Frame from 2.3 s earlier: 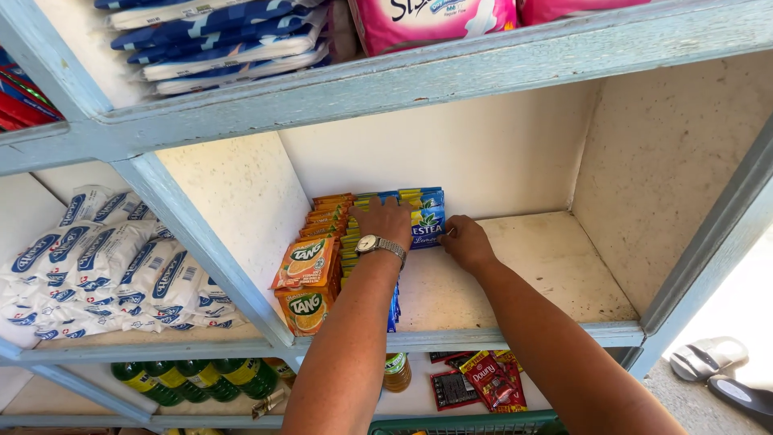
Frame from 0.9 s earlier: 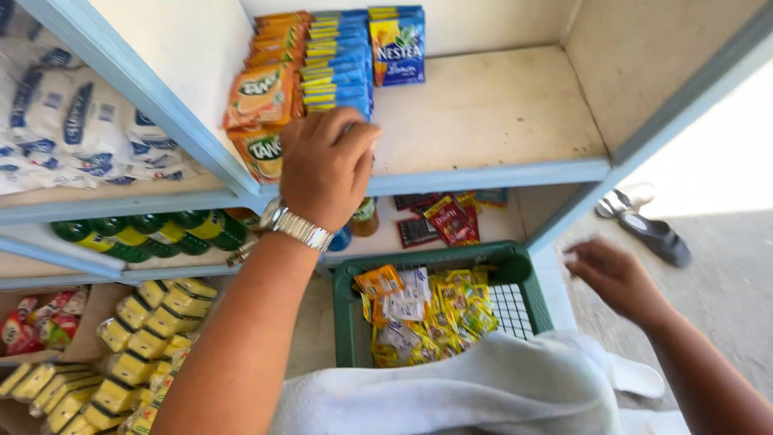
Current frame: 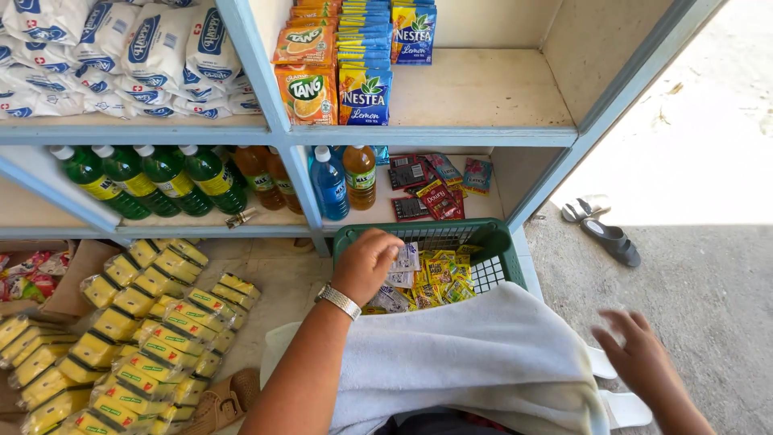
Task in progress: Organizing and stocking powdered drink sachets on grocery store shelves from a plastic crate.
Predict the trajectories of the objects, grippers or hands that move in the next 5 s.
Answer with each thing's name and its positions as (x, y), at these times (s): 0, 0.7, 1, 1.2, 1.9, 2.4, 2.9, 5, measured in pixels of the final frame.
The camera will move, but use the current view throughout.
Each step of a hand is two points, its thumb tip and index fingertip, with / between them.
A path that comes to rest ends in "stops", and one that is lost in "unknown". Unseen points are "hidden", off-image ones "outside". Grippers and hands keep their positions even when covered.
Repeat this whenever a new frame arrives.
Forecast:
orange Tang sachet: hidden (441, 323) (441, 323) (441, 323) (441, 323) (445, 346) (389, 259) (389, 259)
left hand: (394, 249)/(399, 245) (408, 281)/(412, 276) (409, 284)/(418, 272) (407, 286)/(417, 274) (407, 289)/(416, 281) (399, 296)/(405, 281) (392, 303)/(399, 283) unknown
right hand: (594, 333)/(601, 318) (426, 374)/(418, 365) (429, 369)/(418, 358) (428, 373)/(417, 366) (423, 325)/(417, 317) (436, 334)/(430, 333) (391, 323)/(389, 313) (445, 248)/(439, 241)

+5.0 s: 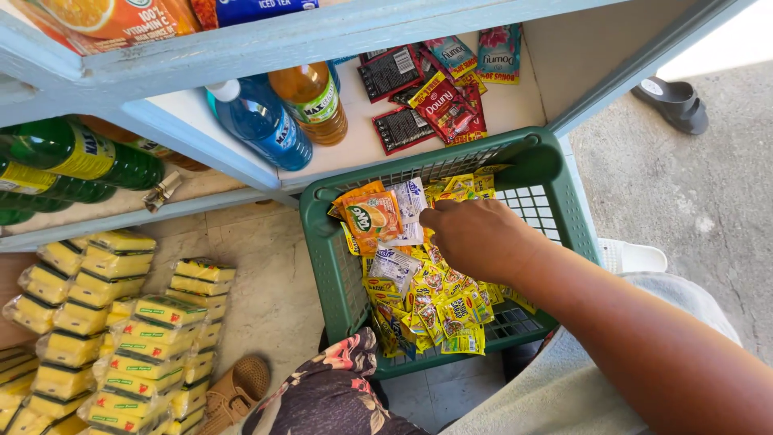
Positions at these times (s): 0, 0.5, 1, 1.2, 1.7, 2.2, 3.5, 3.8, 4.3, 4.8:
blue Nestea lemon sachet: (395, 268) (395, 268) (395, 268) (395, 268) (395, 284) (349, 237) (423, 194) (354, 214) (406, 224) (414, 208)
blue Nestea lemon sachet: hidden hidden hidden (375, 232) (380, 262) stops
right hand: (442, 244)/(432, 229) (409, 327)/(419, 323) (389, 246)/(386, 236) (410, 242)/(410, 236) (418, 283)/(417, 275) (369, 238)/(377, 231) (418, 233)/(419, 226) (467, 207)/(467, 170) (452, 227)/(441, 217) (459, 202)/(450, 202)

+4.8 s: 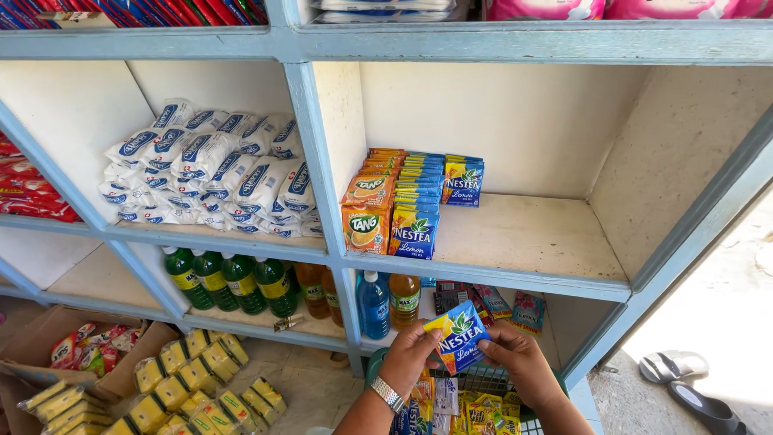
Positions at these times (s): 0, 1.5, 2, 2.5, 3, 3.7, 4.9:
blue Nestea lemon sachet: (459, 337) (423, 244) (420, 241) (430, 230) stops
blue Nestea lemon sachet: (417, 419) (417, 419) (417, 419) (417, 419) (425, 414) (436, 407) (474, 301)
left hand: (437, 330)/(445, 333) (418, 279)/(409, 242) (428, 288)/(426, 253) (429, 300)/(430, 276) (444, 329)/(452, 318) (436, 338)/(445, 330) (457, 290)/(458, 285)
right hand: (484, 343)/(480, 344) (434, 262)/(443, 255) (428, 260)/(447, 245) (436, 253)/(461, 232) (433, 397)/(431, 385) (438, 412)/(442, 413) (500, 312)/(498, 314)

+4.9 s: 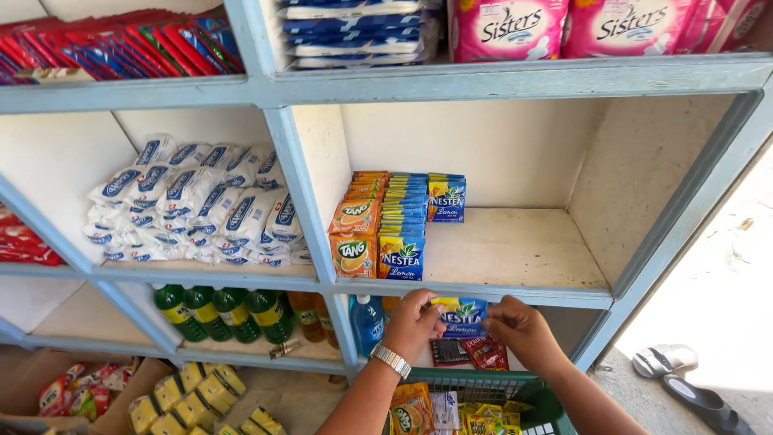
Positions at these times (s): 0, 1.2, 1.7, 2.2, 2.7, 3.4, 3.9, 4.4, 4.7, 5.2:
blue Nestea lemon sachet: (459, 318) (472, 199) (470, 199) (466, 198) (469, 197) (453, 201) stops
blue Nestea lemon sachet: hidden hidden hidden hidden hidden hidden (460, 428) (461, 374) (469, 359) (464, 334)
left hand: (441, 307)/(442, 302) (455, 195)/(460, 179) (454, 204)/(464, 186) (458, 210)/(468, 195) (466, 213)/(480, 203) (427, 318)/(435, 311) (440, 340)/(447, 334) (451, 361)/(458, 355) (455, 373)/(459, 357) (453, 341)/(455, 337)
right hand: (485, 326)/(484, 327) (477, 205)/(479, 204) (480, 208)/(479, 208) (478, 215)/(479, 210) (476, 217)/(477, 214) (453, 357)/(449, 353) (467, 424)/(476, 427) (479, 374)/(476, 378) (486, 351)/(485, 354) (498, 330)/(496, 322)

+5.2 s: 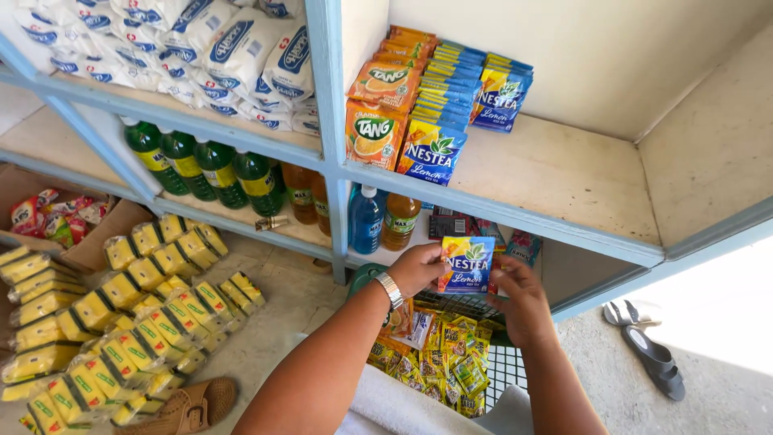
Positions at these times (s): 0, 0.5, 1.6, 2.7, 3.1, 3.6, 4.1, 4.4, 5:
blue Nestea lemon sachet: (466, 265) (469, 269) (464, 292) (471, 296) (464, 294) (497, 250) (541, 151) (537, 109) (521, 97)
left hand: (451, 269)/(453, 265) (452, 270)/(456, 262) (447, 271)/(449, 271) (452, 281)/(449, 280) (446, 278)/(445, 277) (469, 242)/(472, 240) (514, 147)/(517, 138) (521, 145)/(530, 90) (517, 145)/(518, 104)
right hand: (506, 270)/(506, 261) (490, 286)/(488, 279) (488, 301)/(483, 290) (489, 288)/(491, 297) (485, 291)/(486, 295) (517, 254)/(514, 252) (548, 158)/(544, 158) (544, 113)/(539, 111) (532, 107)/(529, 106)

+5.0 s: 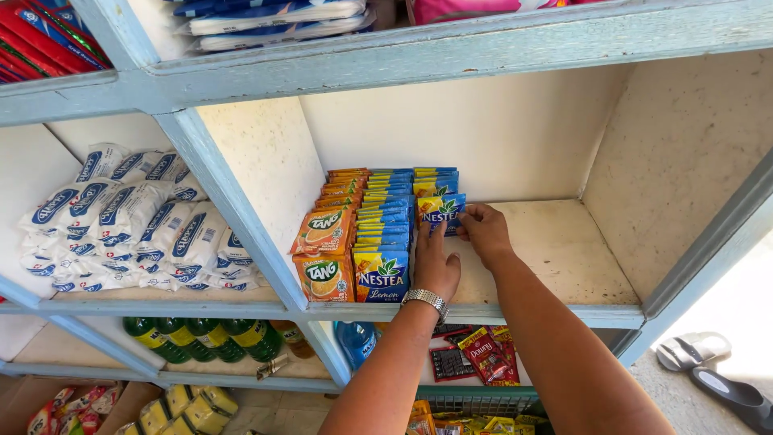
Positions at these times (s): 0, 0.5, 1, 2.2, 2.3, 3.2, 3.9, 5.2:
blue Nestea lemon sachet: (441, 215) (439, 217) (436, 217) (424, 230) stops
blue Nestea lemon sachet: outside outside outside outside outside outside outside (453, 414)
left hand: (456, 257)/(442, 220) (462, 268)/(451, 233) (461, 268)/(449, 233) (459, 293)/(465, 274) (448, 317)/(459, 304) (421, 403)/(428, 393) outside/(445, 434) (419, 398)/(421, 399)
right hand: (460, 215)/(458, 214) (457, 223)/(457, 217) (457, 226)/(457, 221) (463, 224)/(465, 218) (465, 226)/(467, 227) outside outside (463, 400)/(460, 400)

